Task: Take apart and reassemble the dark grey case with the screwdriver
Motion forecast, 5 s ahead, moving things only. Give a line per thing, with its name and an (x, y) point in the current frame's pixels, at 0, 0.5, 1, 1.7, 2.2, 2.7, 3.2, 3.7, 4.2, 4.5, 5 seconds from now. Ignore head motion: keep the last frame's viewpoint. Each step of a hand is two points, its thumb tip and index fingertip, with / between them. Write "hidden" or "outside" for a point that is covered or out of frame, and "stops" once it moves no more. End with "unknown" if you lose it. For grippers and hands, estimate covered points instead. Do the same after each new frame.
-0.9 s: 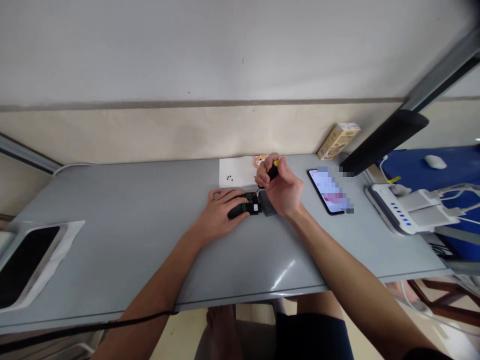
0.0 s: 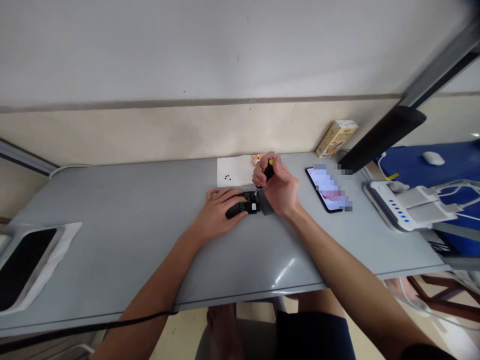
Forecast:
black and yellow screwdriver: (269, 171) (269, 170) (272, 169) (295, 155) (297, 156) (284, 168) (277, 181) (271, 181) (269, 181) stops
green circuit board: (247, 202) (247, 202) (247, 202) (247, 202) (246, 201) (247, 196) (260, 235) (256, 231) stops
left hand: (246, 211)/(248, 203) (246, 211)/(248, 203) (244, 207)/(245, 203) (251, 174)/(250, 175) (252, 213)/(252, 192) (254, 209)/(250, 183) (267, 253)/(267, 227) (223, 193)/(225, 192) (220, 194)/(223, 192) (218, 192)/(222, 190) (217, 196)/(224, 195)
right hand: (275, 153)/(267, 169) (277, 152)/(268, 168) (282, 149)/(272, 166) (309, 138)/(296, 152) (310, 138)/(296, 153) (270, 167)/(269, 169) (267, 191)/(268, 186) (262, 185)/(264, 183) (260, 184)/(264, 184) stops

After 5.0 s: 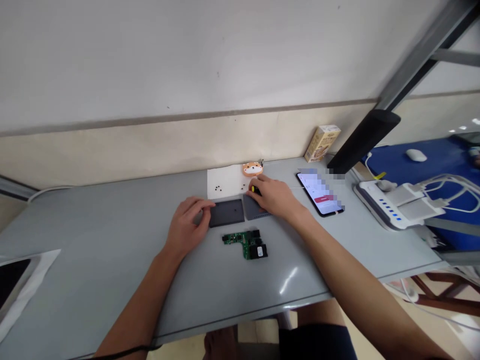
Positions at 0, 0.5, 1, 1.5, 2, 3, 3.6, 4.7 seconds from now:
left hand: (207, 209)/(215, 207) (247, 244)/(245, 234) (226, 221)/(230, 217) (213, 211)/(213, 201) (209, 210)/(211, 201) (204, 207)/(207, 199) stops

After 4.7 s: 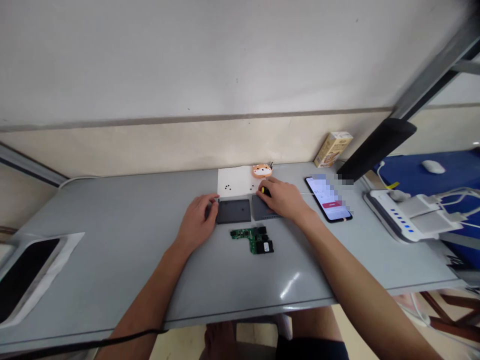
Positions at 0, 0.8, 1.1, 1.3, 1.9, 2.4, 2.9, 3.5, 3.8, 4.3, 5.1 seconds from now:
left hand: (215, 204)/(219, 198) (252, 234)/(256, 226) (246, 224)/(249, 224) (245, 222)/(247, 224) (244, 221)/(248, 222) (243, 220)/(246, 222) (241, 218)/(246, 220) (239, 218)/(245, 219) stops

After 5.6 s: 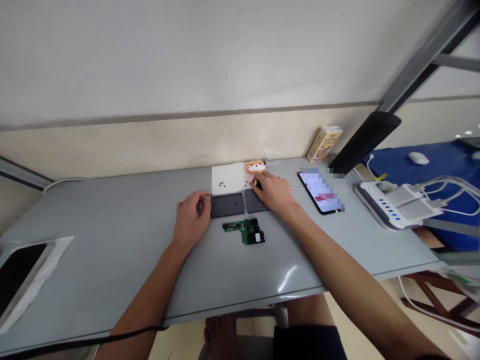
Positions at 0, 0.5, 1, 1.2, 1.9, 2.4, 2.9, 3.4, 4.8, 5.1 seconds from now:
black and yellow screwdriver: (258, 184) (265, 178) (259, 183) (259, 183) (259, 183) (259, 182) (259, 183) (259, 183) (281, 170) (280, 171)
left hand: (207, 200)/(211, 197) (207, 201)/(210, 198) (207, 201)/(210, 199) (207, 200)/(210, 199) (209, 201)/(214, 202) (208, 200)/(213, 201) (208, 201)/(212, 200) (208, 201)/(212, 196) (211, 201)/(211, 193) (213, 207)/(213, 195)
right hand: (253, 182)/(256, 183) (259, 175)/(260, 175) (255, 181)/(256, 182) (255, 181)/(255, 182) (254, 180)/(256, 183) (254, 180)/(257, 183) (254, 180)/(256, 183) (255, 181)/(256, 183) (272, 167)/(270, 171) (273, 167)/(272, 170)

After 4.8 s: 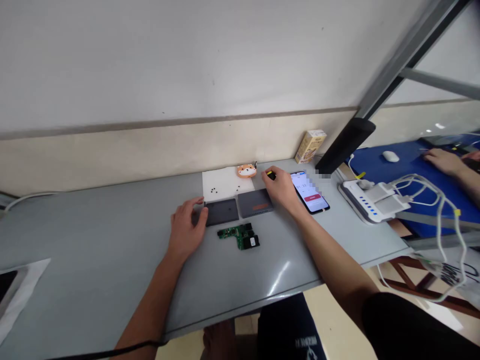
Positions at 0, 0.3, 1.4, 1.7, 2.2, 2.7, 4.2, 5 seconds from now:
black and yellow screwdriver: (271, 175) (271, 176) (260, 180) (258, 183) (250, 195) stops
left hand: (205, 211)/(204, 202) (207, 217)/(206, 204) (204, 216)/(199, 203) (207, 218)/(203, 202) (196, 207)/(196, 195) (194, 209)/(194, 198) (210, 223)/(207, 203) (211, 227)/(206, 201)
right hand: (264, 173)/(262, 176) (264, 173)/(263, 176) (257, 180)/(255, 180) (252, 182)/(251, 183) (245, 192)/(247, 194) stops

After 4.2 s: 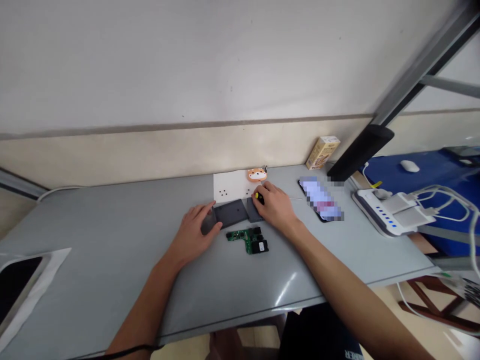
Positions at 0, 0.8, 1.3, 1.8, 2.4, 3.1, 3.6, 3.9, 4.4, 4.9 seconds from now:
black and yellow screwdriver: (259, 198) (261, 199) (262, 197) (262, 199) (262, 198) (275, 190) (262, 200) (262, 199) (261, 200) (265, 219)
right hand: (256, 195)/(256, 197) (257, 196)/(257, 198) (257, 194)/(257, 196) (256, 195)/(257, 198) (257, 196)/(257, 198) (265, 185)/(262, 187) (257, 196)/(258, 199) (256, 198)/(257, 198) (256, 198)/(256, 199) (254, 218)/(252, 219)

